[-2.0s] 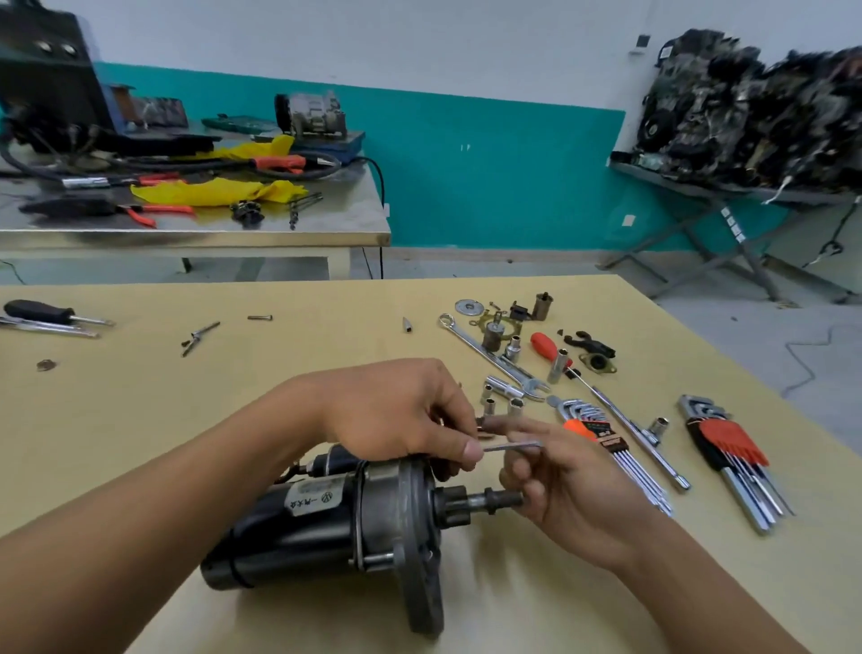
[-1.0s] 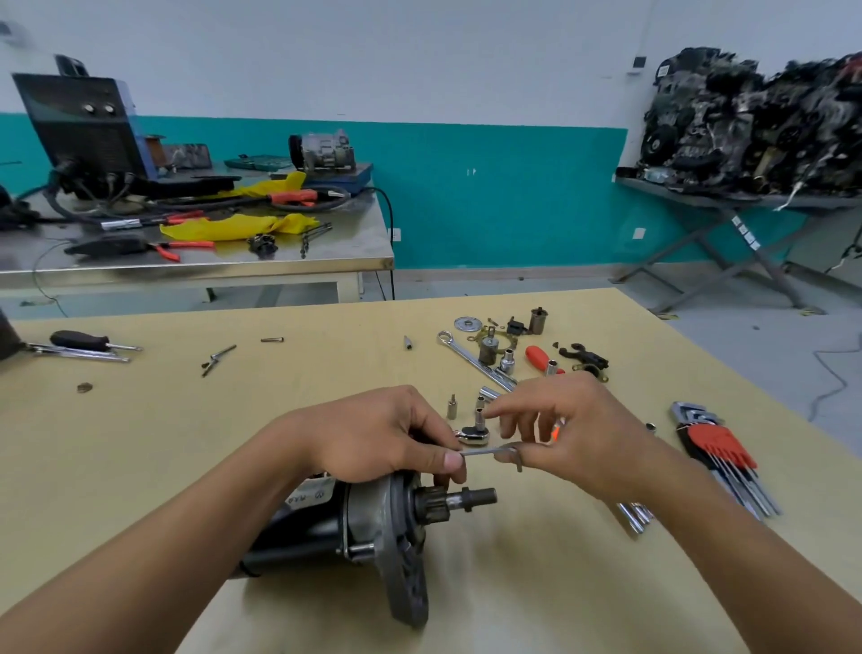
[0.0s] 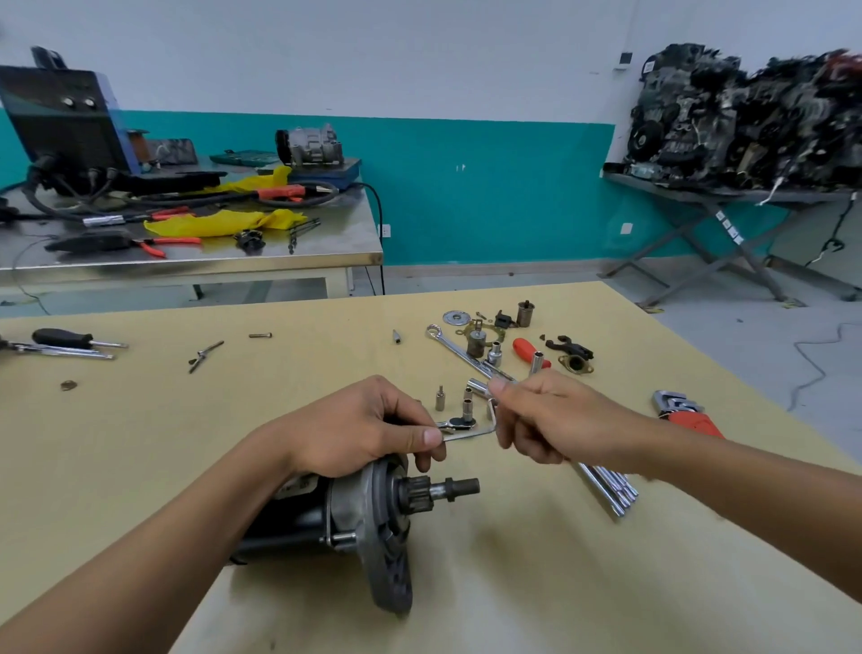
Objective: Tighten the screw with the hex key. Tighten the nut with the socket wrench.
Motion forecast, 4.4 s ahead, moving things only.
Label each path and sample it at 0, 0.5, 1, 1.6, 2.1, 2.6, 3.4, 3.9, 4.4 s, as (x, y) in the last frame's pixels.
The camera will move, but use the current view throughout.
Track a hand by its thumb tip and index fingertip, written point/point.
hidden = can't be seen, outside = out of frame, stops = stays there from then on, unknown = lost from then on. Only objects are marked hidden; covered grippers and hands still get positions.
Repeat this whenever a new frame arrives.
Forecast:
black starter motor: (331, 512) (332, 512) (333, 507) (323, 507) (314, 500) (393, 457) (424, 407) (427, 409) (433, 411)
silver L-shaped hex key: (466, 436) (464, 440) (470, 454) (493, 472) hidden hidden hidden hidden hidden
small silver hex nut: hidden hidden hidden hidden hidden (238, 455) (349, 362) (368, 364) (363, 383)
left hand: (442, 436)/(445, 455) (441, 437)/(445, 458) (452, 445)/(448, 459) (316, 575)/(323, 404) (268, 549)/(284, 454) (256, 423)/(265, 373) (347, 362)/(351, 337) (374, 368)/(371, 357) (288, 323)/(276, 298)
right hand: (484, 371)/(501, 443) (473, 420)/(497, 401) (482, 443)/(483, 440) (517, 458)/(529, 468) (325, 534)/(334, 439) (345, 458)/(349, 362) (415, 396)/(407, 321) (414, 398)/(410, 324) (423, 403)/(416, 323)

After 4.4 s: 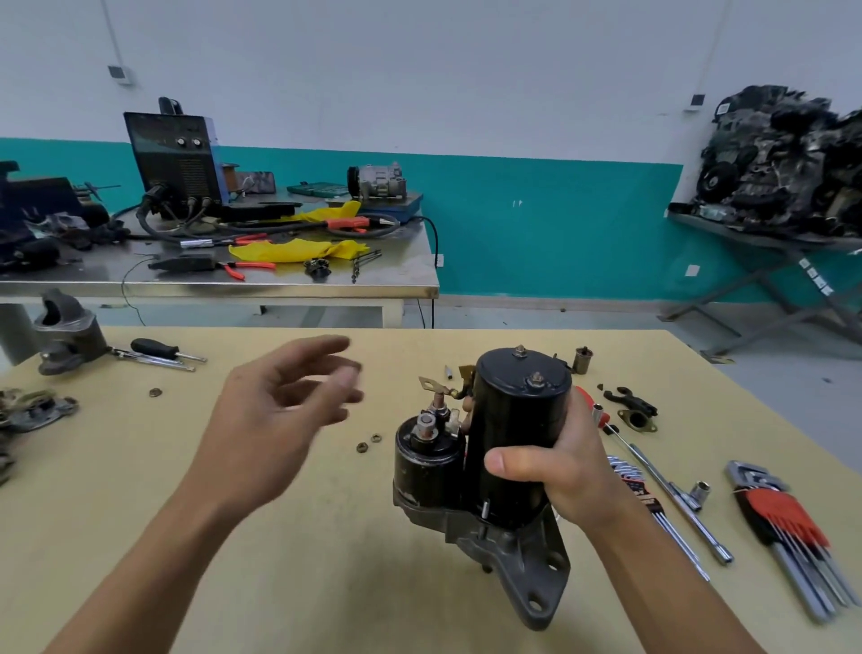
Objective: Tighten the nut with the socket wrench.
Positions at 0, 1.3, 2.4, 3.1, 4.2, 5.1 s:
black starter motor: (493, 465) (502, 470) (502, 477) (509, 470) (499, 492) (505, 496)
small silver hex nut: (426, 429) (441, 428) (439, 439) hidden (433, 456) (438, 455)
small dark hex nut: (361, 446) (404, 369) (453, 403) (463, 401) (444, 425) (446, 431)
left hand: (362, 364)/(352, 339) (400, 361)/(409, 363) (380, 353)/(393, 312) (453, 417)/(456, 392) (499, 515)/(445, 409) (496, 507)/(472, 422)
right hand: (484, 456)/(480, 372) (501, 451)/(494, 363) (505, 470)/(498, 377) (510, 455)/(498, 369) (503, 471)/(485, 388) (505, 478)/(485, 394)

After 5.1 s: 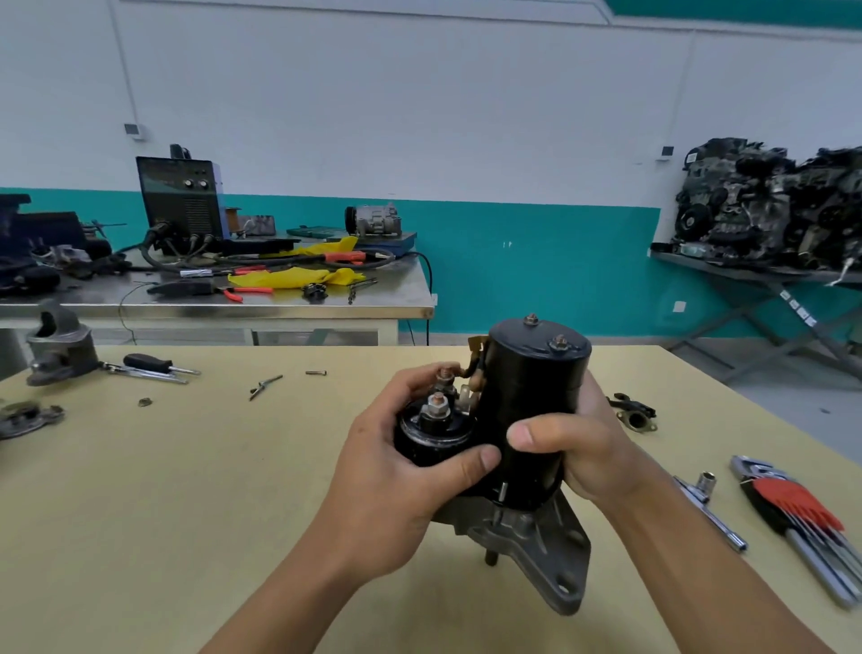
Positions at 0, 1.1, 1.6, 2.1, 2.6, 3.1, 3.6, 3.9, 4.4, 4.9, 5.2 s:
small silver hex nut: (436, 407) (454, 394) (444, 395) stops
small dark hex nut: (444, 375) (462, 364) (453, 366) (452, 368) (449, 365) (447, 363) (452, 358) (452, 360) (452, 363) (453, 362) hidden
left hand: (496, 463)/(470, 376) (497, 435)/(460, 356) (491, 442)/(463, 361) (485, 448)/(470, 363) (474, 433)/(423, 310) (488, 430)/(454, 334) (442, 352)/(476, 338) (483, 362)/(491, 345) (458, 360)/(454, 364) (446, 358)/(455, 366) (466, 355)/(467, 366)
right hand: (504, 429)/(482, 352) (517, 417)/(496, 350) (509, 422)/(490, 352) (508, 426)/(489, 351) (503, 423)/(485, 350) (499, 422)/(483, 353) (502, 430)/(486, 353) stops

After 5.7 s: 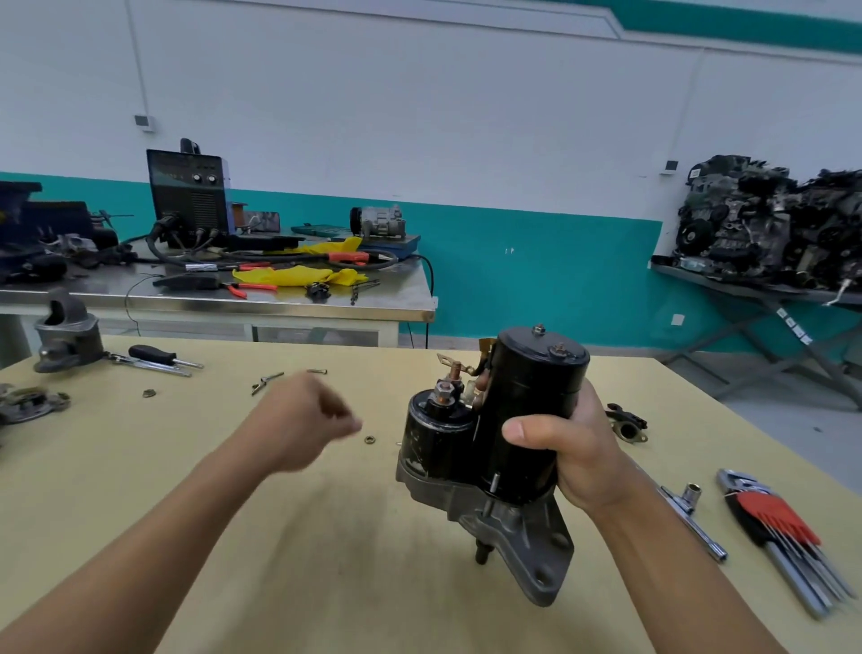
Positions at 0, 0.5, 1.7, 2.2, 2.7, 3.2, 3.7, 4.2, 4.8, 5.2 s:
black starter motor: (498, 449) (496, 449) (480, 475) (382, 500) (376, 510) (422, 530) (421, 537) (391, 529) (379, 526) (376, 529)
short wide chrome socket: hidden hidden hidden (596, 507) (596, 507) (596, 507) (596, 507) (564, 491) (474, 473) (444, 482)
left hand: (359, 419)/(353, 428) (370, 410)/(365, 401) (456, 407)/(435, 365) (371, 384)/(383, 380) (409, 435)/(392, 411) (495, 468)/(475, 425) (503, 477)/(479, 431) (458, 502)/(452, 423) (446, 484)/(435, 417) (441, 481)/(429, 417)
right hand: (502, 431)/(491, 357) (501, 426)/(492, 360) (480, 433)/(471, 382) (412, 443)/(410, 436) (515, 392)/(481, 418) (528, 450)/(545, 462) (543, 456)/(533, 443) (541, 483)/(534, 457) (456, 444)/(470, 431) (458, 457)/(455, 450)

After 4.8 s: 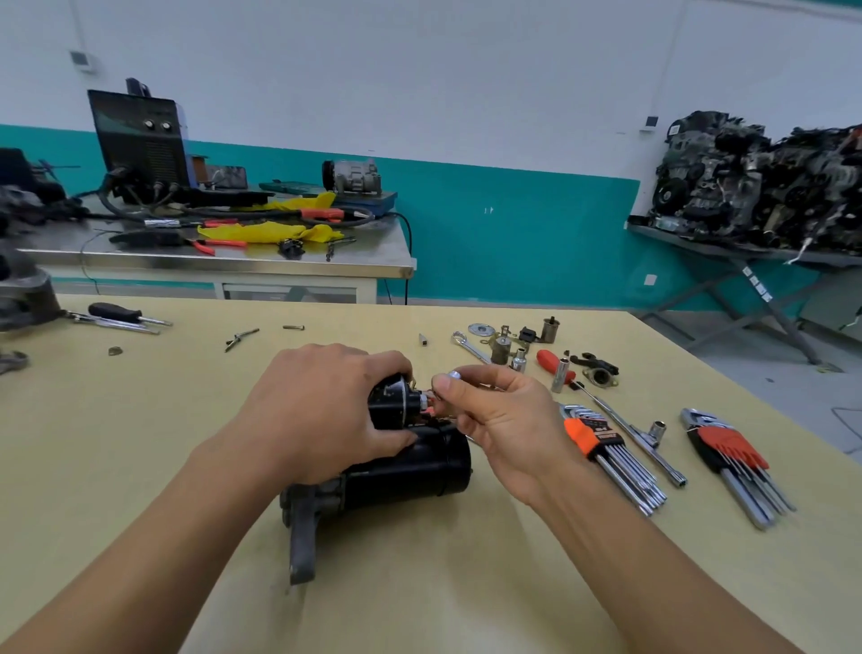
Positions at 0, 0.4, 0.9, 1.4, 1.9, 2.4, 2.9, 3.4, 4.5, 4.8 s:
black starter motor: (361, 463) (360, 465) (362, 463) (358, 462) (351, 462) (351, 451) (342, 443) (353, 454) stops
red-handled ratchet wrench: (482, 419) (482, 419) (482, 419) (482, 419) (482, 419) (458, 393) (591, 410) (571, 447) (614, 424) (614, 441)
short wide chrome socket: (453, 379) (423, 402) (425, 405) (485, 378) (517, 432) stops
narrow chrome socket: (492, 401) (492, 401) (492, 401) (492, 401) (492, 401) (499, 393) (508, 383) (518, 372) hidden hidden
left hand: (426, 423)/(415, 362) (422, 420)/(408, 361) (423, 421)/(409, 363) (419, 423)/(407, 360) (420, 426)/(413, 359) (411, 417)/(409, 354) (402, 408)/(392, 403) (437, 362)/(427, 355) (483, 418)/(482, 408) (520, 436)/(511, 405)
right hand: (436, 383)/(449, 372) (438, 396)/(434, 391) (434, 387)/(422, 397) (493, 354)/(487, 382) (493, 399)/(505, 415) (488, 357)/(492, 367) (582, 318)/(584, 345) (534, 321)/(513, 365) (551, 357)/(539, 363) (542, 388)/(533, 397)

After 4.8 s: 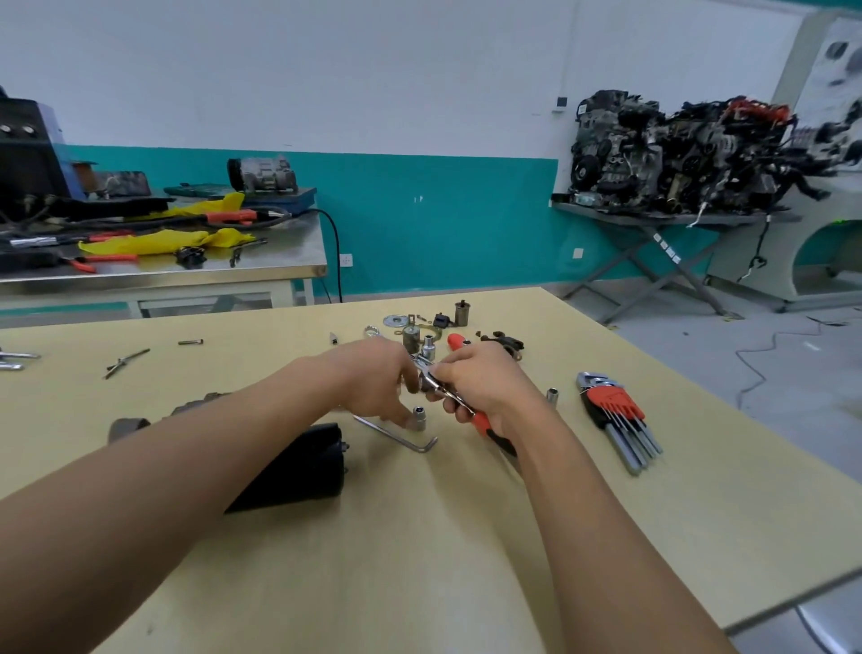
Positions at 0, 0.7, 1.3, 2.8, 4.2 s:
red-handled ratchet wrench: (475, 417) (468, 400) (454, 393) (317, 356) (301, 342)
short wide chrome socket: (418, 419) (420, 373) (397, 358) (275, 319) (296, 404)
left hand: (420, 422)/(414, 393) (417, 385)/(418, 379) (398, 365)/(399, 377) (284, 304)/(290, 324) (291, 423)/(300, 404)
right hand: (436, 372)/(428, 382) (426, 347)/(429, 351) (413, 333)/(410, 340) (300, 338)/(289, 318) (305, 352)/(316, 402)

